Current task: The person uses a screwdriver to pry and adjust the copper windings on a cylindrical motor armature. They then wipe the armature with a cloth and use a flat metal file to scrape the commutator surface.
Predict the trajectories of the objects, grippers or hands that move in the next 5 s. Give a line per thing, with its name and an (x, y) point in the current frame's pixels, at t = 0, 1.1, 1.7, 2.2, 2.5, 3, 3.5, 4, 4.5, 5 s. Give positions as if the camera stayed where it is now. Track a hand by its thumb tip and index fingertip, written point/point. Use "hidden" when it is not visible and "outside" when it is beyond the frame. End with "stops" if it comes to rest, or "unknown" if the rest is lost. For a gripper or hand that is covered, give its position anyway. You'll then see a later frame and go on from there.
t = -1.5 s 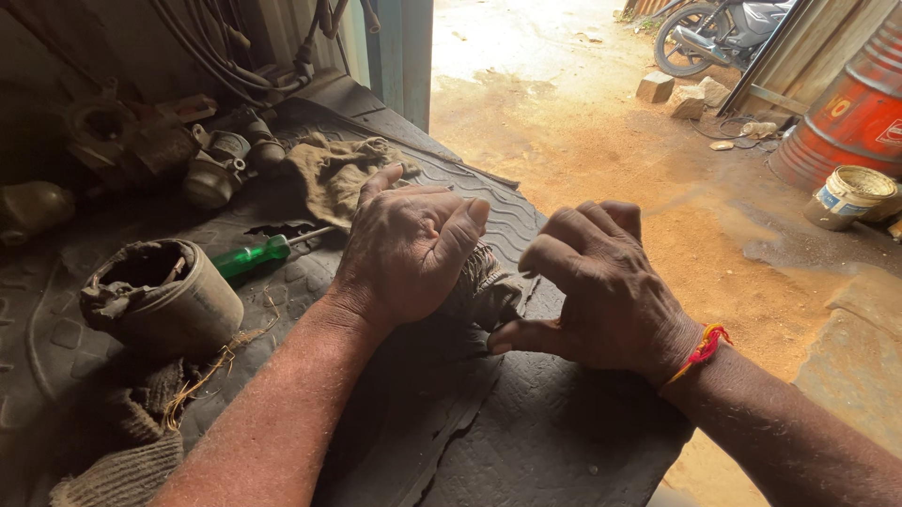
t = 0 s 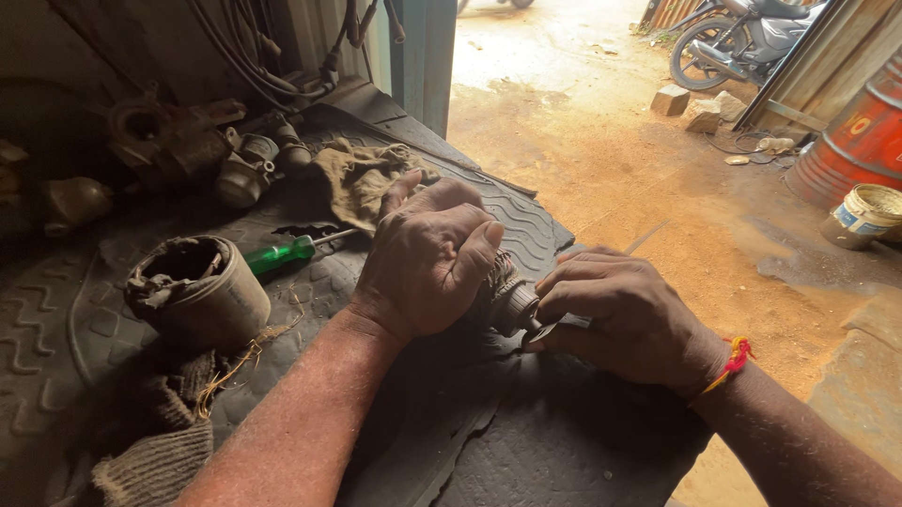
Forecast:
flat metal file blade: hidden (608, 298) (613, 276) (566, 298) (562, 264) (607, 279) (616, 268) (633, 272) (634, 275) (628, 284)
left hand: (494, 228)/(491, 243) (503, 215)/(491, 255) (509, 200)/(478, 251) (499, 204)/(488, 240) (493, 203)/(486, 244) (487, 199)/(490, 236) stops
right hand: (538, 348)/(545, 322) (546, 323)/(543, 291) (511, 369)/(529, 309) (566, 300)/(535, 270) (543, 277)/(532, 249) (532, 300)/(522, 287) (527, 291)/(512, 282) (539, 286)/(526, 279) (541, 286)/(531, 278) (546, 290)/(536, 282)

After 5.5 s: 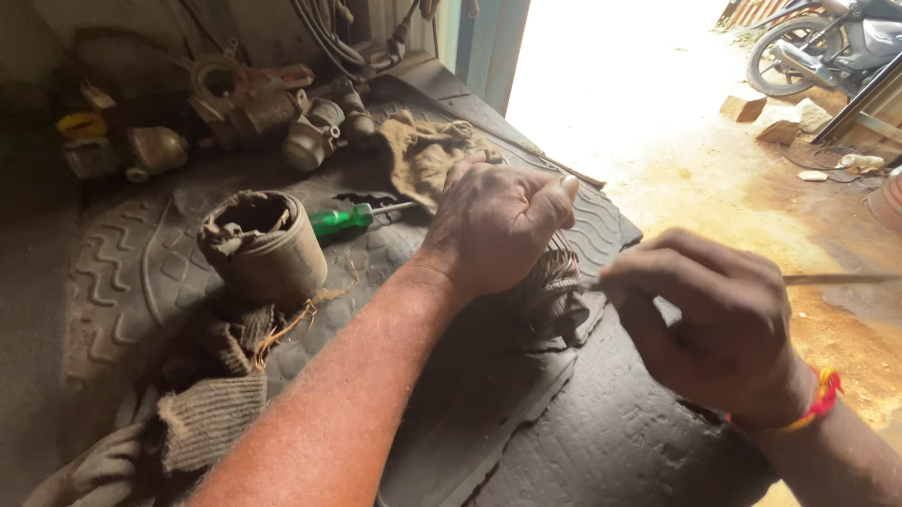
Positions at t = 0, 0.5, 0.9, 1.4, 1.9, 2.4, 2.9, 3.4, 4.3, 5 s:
cylindrical motor armature with copper windings: (544, 273) (551, 270) (557, 270) (548, 271) (565, 263) stops
flat metal file blade: (743, 282) (748, 277) (738, 278) (760, 277) (765, 286) (771, 288) (767, 287) (762, 289) (725, 298) (754, 276)
left hand: (570, 182)/(559, 230) (578, 180)/(550, 237) (577, 178)/(561, 228) (565, 193)/(554, 225) (594, 184)/(588, 217) stops
right hand: (616, 283)/(613, 278) (613, 276)/(612, 271) (609, 280)/(611, 278) (616, 278)/(618, 267) (655, 265)/(647, 244) (655, 298)/(656, 279) (648, 296)/(646, 280) (649, 296)/(643, 283) (634, 302)/(633, 292) (633, 291)/(631, 280)

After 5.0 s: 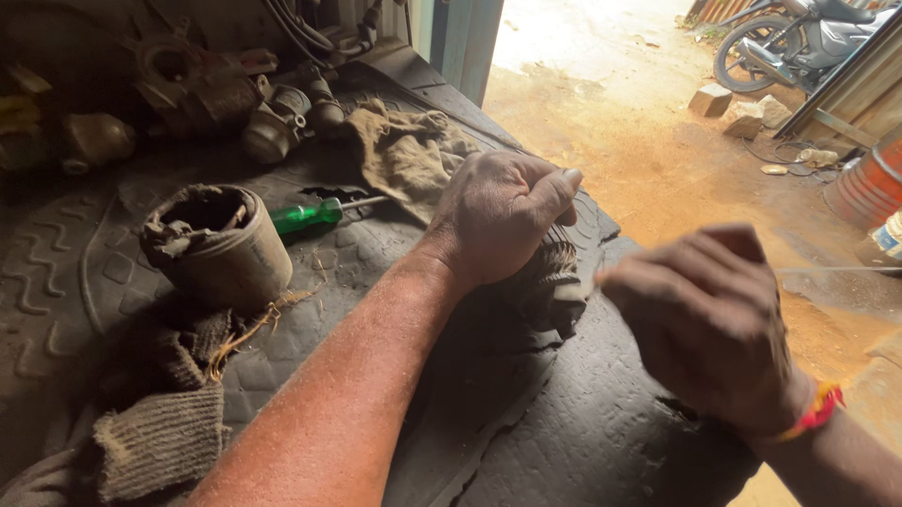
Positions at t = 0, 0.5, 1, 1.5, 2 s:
flat metal file blade: (733, 275) (734, 269) (733, 265) (736, 267) (707, 296)
right hand: (612, 290)/(610, 279) (616, 287)/(616, 277) (611, 291)/(607, 280) (611, 292)/(606, 278) (612, 283)/(634, 265)

